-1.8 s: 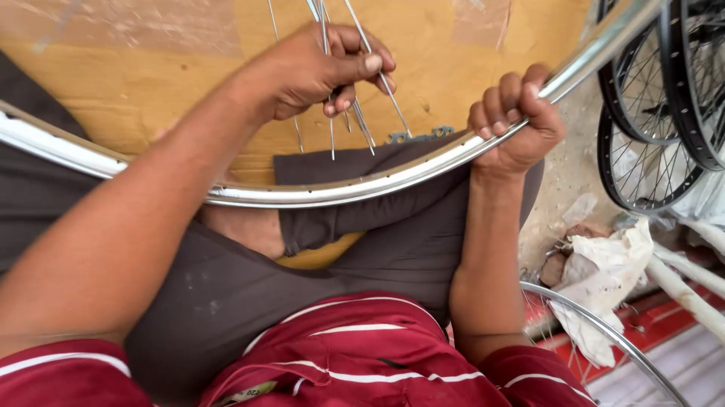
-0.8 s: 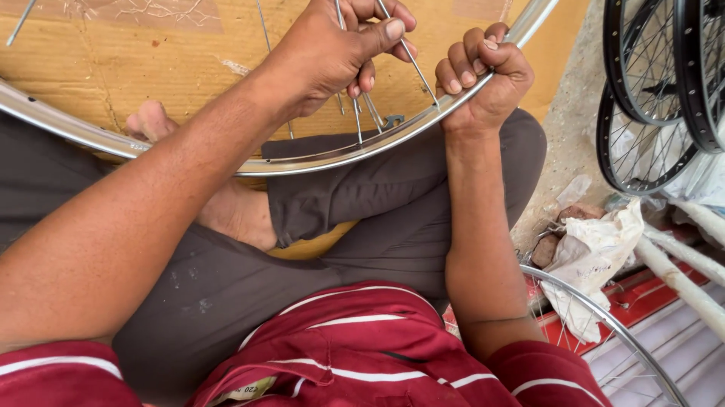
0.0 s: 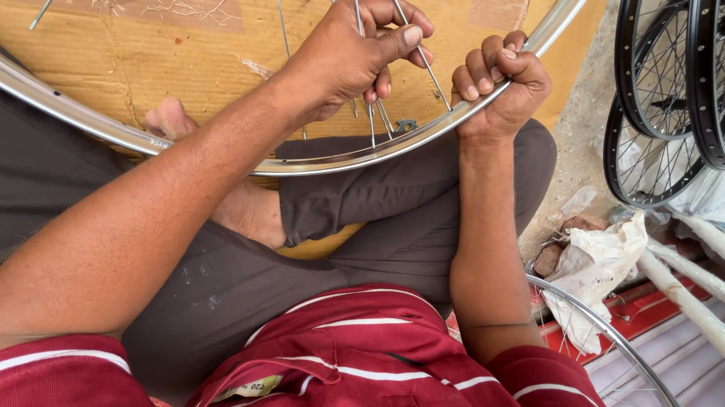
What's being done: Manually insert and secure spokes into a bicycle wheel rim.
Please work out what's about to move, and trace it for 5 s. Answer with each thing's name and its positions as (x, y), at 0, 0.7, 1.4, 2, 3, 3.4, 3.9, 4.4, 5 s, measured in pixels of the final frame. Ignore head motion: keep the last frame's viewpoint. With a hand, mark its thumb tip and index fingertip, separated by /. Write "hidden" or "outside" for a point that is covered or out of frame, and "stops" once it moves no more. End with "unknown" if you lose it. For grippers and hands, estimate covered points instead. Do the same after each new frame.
silver bicycle wheel rim: (340, 163) (338, 161) (387, 70) (475, 17) (517, 38) (542, 41) (556, 41) (575, 30) (581, 36)
silver wheel hub with spokes: (365, 28) (371, 26) outside outside outside outside outside outside outside
small metal spoke nipple: hidden hidden hidden hidden (567, 106) (436, 88) (446, 97) (447, 99) (450, 105)
left hand: (419, 29)/(426, 30) (424, 34)/(432, 38) (360, 3)/(380, 25) (382, 27)/(391, 25) (405, 41)/(423, 54) (425, 46)/(440, 51) (432, 54)/(439, 56) (439, 55)/(442, 57) (442, 58)/(447, 58)
right hand: (508, 51)/(512, 56) (513, 43)/(515, 50) (511, 169)/(510, 164) (490, 128)/(492, 126) (567, 111)/(571, 96) (440, 103)/(440, 86) (457, 106)/(447, 93) (449, 110)/(448, 93) (451, 112)/(454, 99)

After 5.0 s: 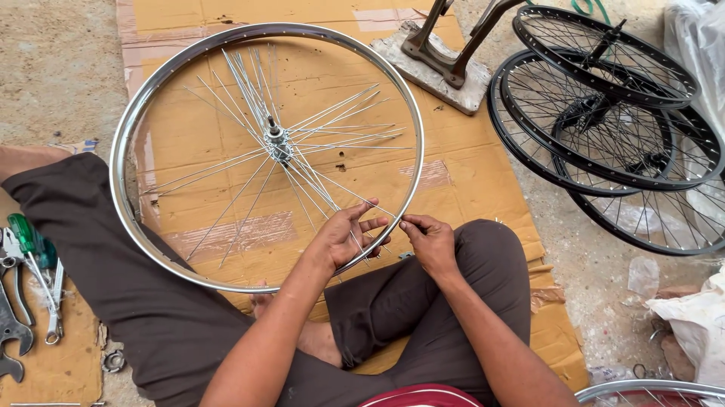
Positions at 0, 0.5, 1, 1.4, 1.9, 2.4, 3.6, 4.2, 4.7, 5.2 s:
silver bicycle wheel rim: (420, 158) (421, 154) (415, 152) (419, 174) (415, 161) (414, 165) (419, 163) (424, 158) (420, 184) (415, 190)
silver wheel hub with spokes: (279, 144) (278, 138) (273, 141) (282, 148) (277, 138) (278, 138) (283, 135) (289, 137) (292, 150) (294, 165)
small metal spoke nipple: (401, 220) (403, 218) (403, 216) (410, 227) (413, 222) (417, 217) (420, 217) (422, 213) hidden hidden
small metal spoke nipple: hidden hidden hidden hidden (394, 259) (378, 264) (380, 246) (385, 244) (382, 254) (379, 260)
left hand: (364, 201)/(377, 201) (364, 198)/(376, 199) (362, 199)/(374, 200) (367, 208)/(378, 208) (365, 195)/(377, 196) (366, 192)/(377, 193) (374, 191)/(383, 191) (378, 193)/(387, 192) (377, 200)/(385, 200) (373, 203)/(382, 203)
right hand: (403, 223)/(403, 217) (405, 213)/(400, 228) (405, 213)/(405, 210) (414, 218)/(408, 223) (396, 259)/(390, 254) (381, 260)/(377, 261) (383, 243)/(377, 250) (388, 243)/(385, 248) (385, 254)/(382, 258) (382, 259)/(378, 263)

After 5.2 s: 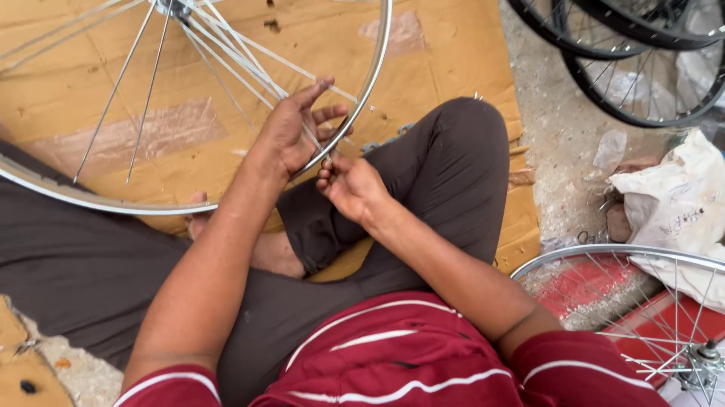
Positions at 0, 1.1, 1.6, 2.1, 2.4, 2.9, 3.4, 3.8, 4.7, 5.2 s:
silver bicycle wheel rim: (378, 62) (305, 155) (297, 171) (278, 179) (299, 153) (344, 104) (309, 151) (294, 162) (316, 102) (318, 100)
silver wheel hub with spokes: (176, 9) outside outside (172, 2) (189, 19) (227, 69) (214, 87) (227, 101) (212, 86) (211, 80)
small metal spoke nipple: hidden hidden hidden hidden hidden hidden hidden (553, 71) (318, 139) (317, 137)
left hand: (317, 82)/(330, 81) (172, 202)/(172, 194) (231, 67)/(225, 60) (249, 69)/(257, 66) (239, 55)/(260, 55) (285, 113)/(286, 105) (279, 117)/(285, 111) (288, 119)/(298, 117) stops
right hand: (334, 156)/(329, 160) (241, 202)/(216, 190) (244, 25)/(233, 2) outside (304, 174)/(305, 170) (473, 103)/(476, 89) (464, 115)/(462, 108) (542, 80)/(539, 81) (320, 135)/(326, 125) (315, 134)/(318, 128)

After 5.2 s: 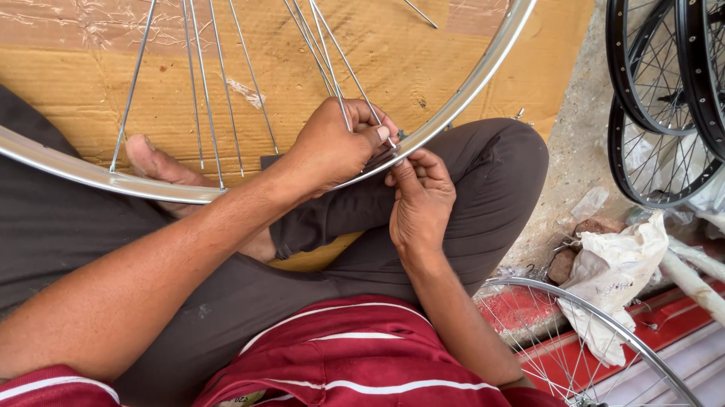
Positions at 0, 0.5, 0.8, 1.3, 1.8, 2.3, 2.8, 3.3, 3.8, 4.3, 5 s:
silver bicycle wheel rim: (431, 130) (444, 128) (455, 115) (434, 103) (440, 109) (386, 148) (414, 117) (411, 118) (409, 111) (421, 105) (416, 102)
silver wheel hub with spokes: (300, 34) (314, 32) outside outside outside outside (275, 2) (274, 2) (266, 1) outside outside
small metal spoke nipple: hidden hidden hidden hidden (526, 145) (588, 171) (374, 154) (374, 155) (372, 152) (377, 148) hidden
left hand: (388, 130)/(393, 132) (405, 141)/(394, 142) (410, 141)/(400, 140) (398, 132)/(387, 131) (409, 133)/(401, 129) (336, 130)/(319, 124) (368, 104)/(362, 115) (371, 92)/(357, 115) (368, 89)/(357, 111) (378, 120)/(358, 96) (369, 115)/(349, 86)
right hand: (399, 158)/(403, 149) (403, 157)/(401, 150) (419, 173)/(418, 160) (543, 160)/(545, 153) (533, 143)/(537, 139) (583, 172)/(595, 164) (372, 162)/(383, 152) (374, 152)/(389, 154) (375, 148)/(386, 150) (377, 145)/(378, 137) (393, 157)/(399, 144)

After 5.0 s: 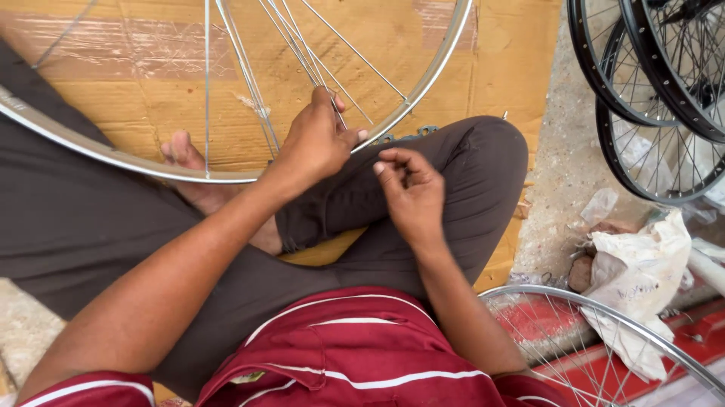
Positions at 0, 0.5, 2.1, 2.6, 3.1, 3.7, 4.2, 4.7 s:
silver bicycle wheel rim: (397, 116) (373, 155) (302, 166) (325, 157) (323, 163) (391, 134) (400, 123) (403, 121)
silver wheel hub with spokes: (278, 23) outside outside (256, 42) (264, 74) (275, 51) (279, 48) (283, 35)
small metal spoke nipple: hidden hidden hidden (395, 180) (431, 192) (371, 183) (374, 159) (382, 154)
left hand: (357, 131)/(339, 109) (346, 157)/(325, 129) (265, 41)/(266, 36) (313, 93)/(321, 90) (306, 80)/(316, 85) (355, 120)/(364, 130) (356, 118)/(365, 127) (368, 133)/(372, 137)
right hand: (381, 165)/(386, 154) (402, 144)/(403, 130) outside (390, 190)/(384, 174) (442, 187)/(436, 173) (377, 187)/(373, 177) (376, 155)/(390, 148) (379, 154)/(378, 147)

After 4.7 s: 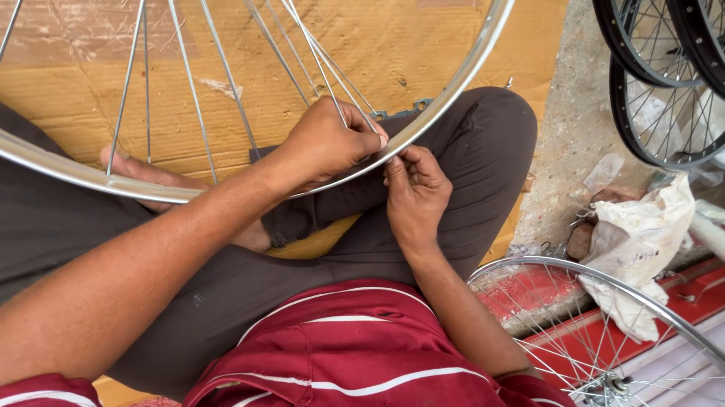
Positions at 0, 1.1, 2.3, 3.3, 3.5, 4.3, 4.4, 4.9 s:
silver bicycle wheel rim: (419, 124) (409, 103) (405, 113) (403, 101) (406, 102) (401, 101) (404, 102) (366, 109)
silver wheel hub with spokes: (283, 28) outside outside outside outside outside outside outside
small metal spoke nipple: hidden (510, 113) (369, 157) (362, 142) (363, 145) (357, 144) (354, 146) hidden
left hand: (381, 139)/(385, 141) (367, 137)/(363, 142) (357, 97)/(354, 118) (361, 102)/(344, 136) (358, 124)/(346, 139) (359, 121)/(351, 128) (359, 113)/(335, 129) (336, 115)/(307, 134)
right hand: (392, 157)/(391, 149) (511, 115)/(516, 107) (372, 166)/(377, 156) (361, 140)/(369, 133) (360, 138)/(365, 135) (359, 141)/(361, 133) (356, 144)/(358, 137) (378, 111)/(378, 84)

